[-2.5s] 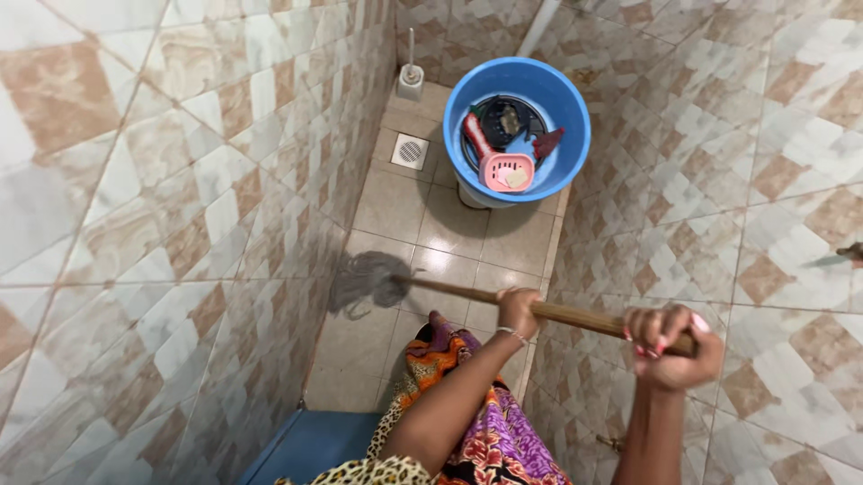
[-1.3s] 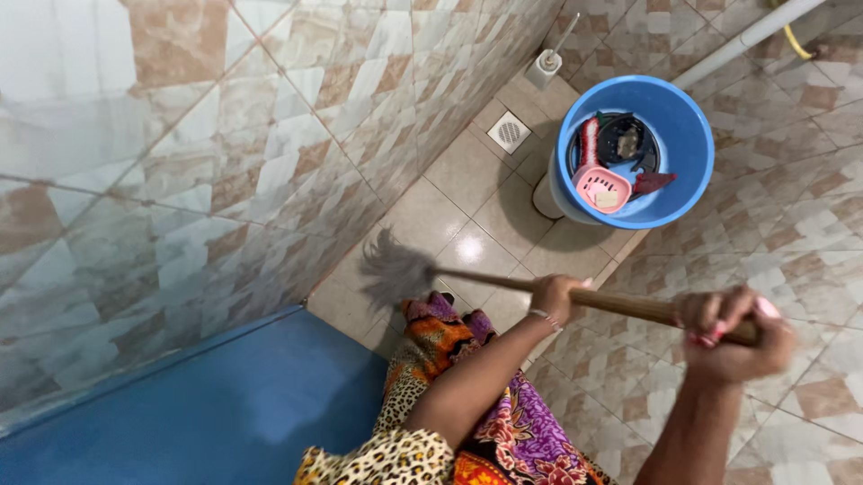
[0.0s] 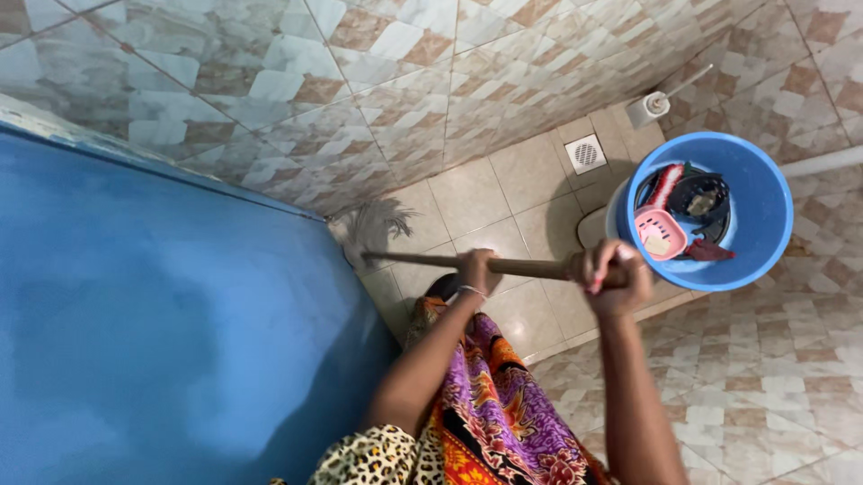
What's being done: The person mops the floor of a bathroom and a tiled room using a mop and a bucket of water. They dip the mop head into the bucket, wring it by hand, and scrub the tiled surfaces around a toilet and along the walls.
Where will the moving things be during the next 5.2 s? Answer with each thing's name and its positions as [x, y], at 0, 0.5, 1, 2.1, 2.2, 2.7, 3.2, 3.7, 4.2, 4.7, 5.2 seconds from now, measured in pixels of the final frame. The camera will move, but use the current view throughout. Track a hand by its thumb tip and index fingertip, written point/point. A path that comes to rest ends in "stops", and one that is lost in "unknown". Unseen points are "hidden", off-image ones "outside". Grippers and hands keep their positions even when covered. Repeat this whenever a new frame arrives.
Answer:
string mop with wooden handle: [452, 261] [620, 307] [695, 392] outside outside outside stops
blue door with bolt latch: [162, 330] [162, 330] [162, 330] [162, 330] [162, 330] [162, 330] [162, 330] outside outside outside [435, 156]
left hand: [500, 260]/[496, 266] [631, 325]/[622, 323] [671, 395]/[665, 392] outside outside outside outside outside outside outside outside
right hand: [627, 251]/[605, 274] [812, 396]/[756, 415] outside/[838, 473] outside outside outside outside outside outside outside outside

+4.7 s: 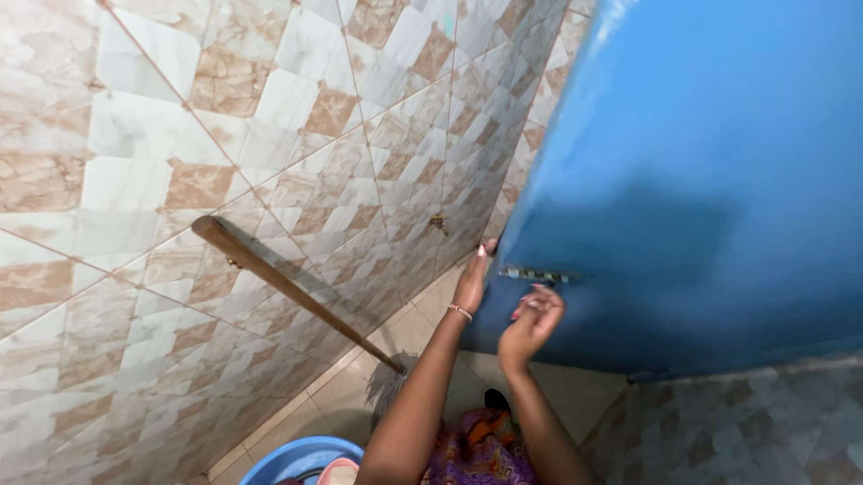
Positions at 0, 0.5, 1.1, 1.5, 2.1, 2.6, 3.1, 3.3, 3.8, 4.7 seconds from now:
string mop with wooden handle: [324, 314] [324, 314] [324, 314] [324, 314] [346, 346] [459, 403] [464, 340] [448, 321] [539, 220] [580, 302]
blue door with bolt latch: [688, 216] outside stops
left hand: [479, 252]/[492, 244] [491, 275]/[506, 282] [398, 278]/[402, 275] [320, 314]/[279, 344] [352, 338]/[350, 345] [439, 371]/[441, 380] [439, 318]/[444, 328] [438, 310]/[423, 321] [511, 211]/[510, 223] [520, 286]/[523, 296]
right hand: [532, 303]/[539, 291] [381, 262]/[375, 246] [427, 243]/[419, 243] [330, 286]/[328, 279] [295, 296]/[287, 292] [418, 271]/[419, 285] [521, 255]/[526, 268] [515, 267]/[518, 281] [567, 137]/[569, 153] [600, 175]/[601, 197]

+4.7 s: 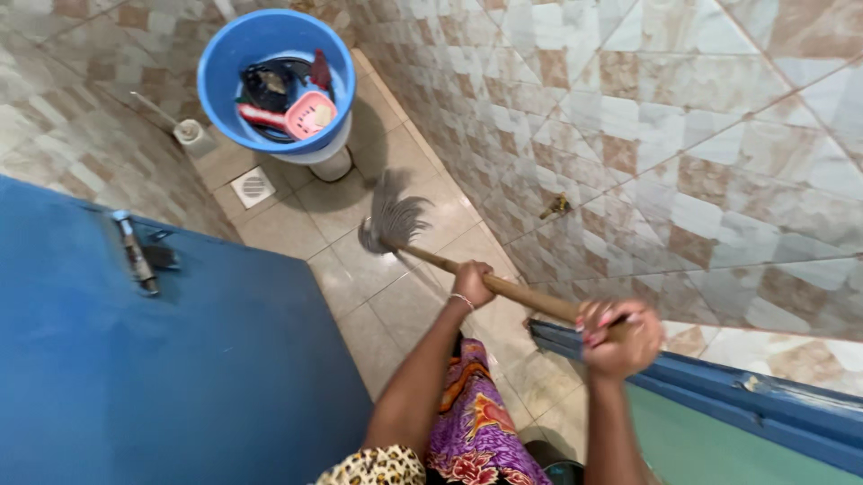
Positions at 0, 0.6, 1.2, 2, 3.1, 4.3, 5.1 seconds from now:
string mop with wooden handle: [467, 272] [427, 304] [382, 335] [447, 294] outside outside outside
left hand: [499, 279]/[488, 282] [456, 291]/[450, 302] [412, 317]/[410, 329] [483, 293]/[465, 293] outside outside outside
right hand: [648, 314]/[613, 319] [541, 377]/[527, 389] [477, 312]/[463, 326] [494, 441]/[480, 424] outside outside outside

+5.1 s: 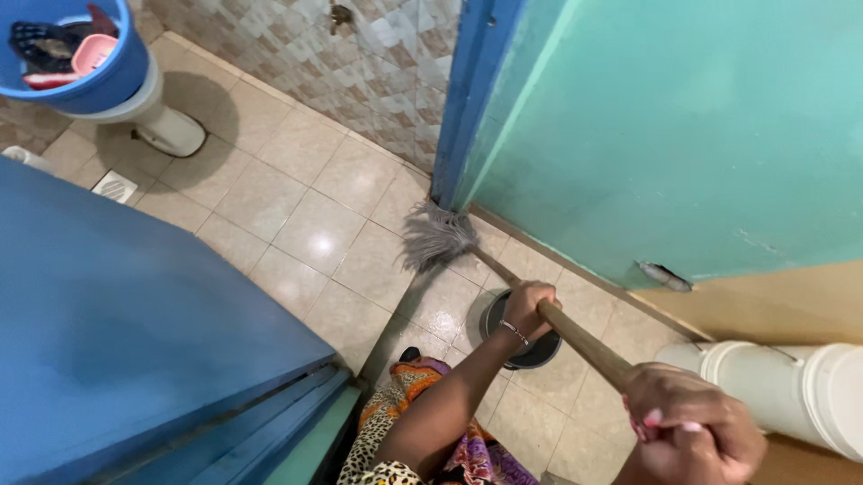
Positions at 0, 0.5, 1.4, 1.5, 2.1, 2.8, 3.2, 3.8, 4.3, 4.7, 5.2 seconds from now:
string mop with wooden handle: [529, 296] [519, 332] [515, 310] [498, 337] [527, 301] [522, 359] [567, 307] [609, 150] [547, 155] [466, 252] [450, 239]
left hand: [558, 303]/[542, 305] [545, 335]/[540, 339] [541, 315]/[532, 316] [517, 337]/[513, 336] [539, 304]/[528, 306] [532, 352]/[531, 354] [577, 302]/[560, 310] [643, 91]/[608, 143] [568, 113]/[544, 154] [474, 235]/[471, 256] [464, 239]/[458, 242]
right hand: [683, 423]/[669, 425] [706, 330]/[682, 340] [715, 316]/[681, 326] [664, 297]/[646, 311] [615, 384]/[595, 399] [685, 336]/[670, 342] [723, 393]/[681, 361] [694, 309]/[661, 282] [657, 292]/[630, 282] [611, 328]/[596, 324] [516, 332]/[511, 335]

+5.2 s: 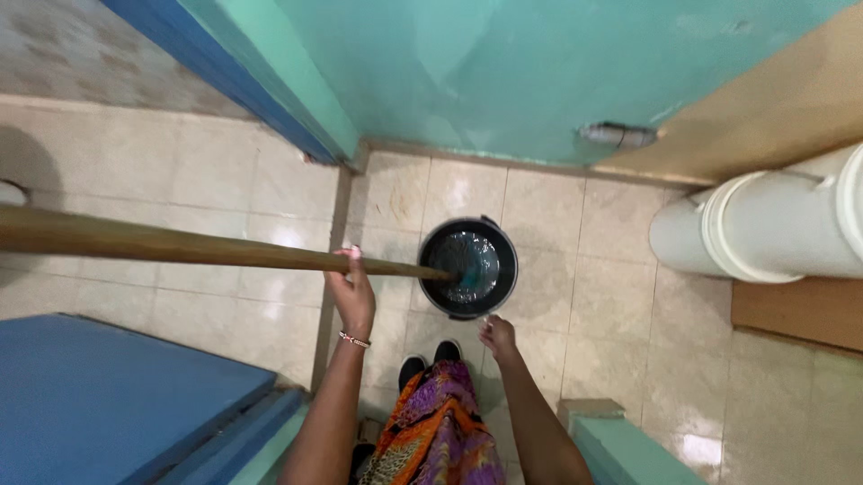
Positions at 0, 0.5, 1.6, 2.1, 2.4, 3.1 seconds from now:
string mop with wooden handle: [330, 263] [305, 265] [196, 270] outside outside outside
black bucket: [467, 268] [467, 268] [434, 279] [284, 225] [193, 175] [193, 187]
left hand: [354, 251]/[350, 254] [322, 258]/[322, 257] [263, 270]/[271, 272] [10, 227]/[32, 224] outside [93, 305]/[111, 294]
right hand: [485, 308]/[482, 313] [474, 314]/[468, 313] [422, 254]/[424, 261] [283, 207]/[289, 214] [192, 165]/[200, 173] [231, 208]/[232, 210]

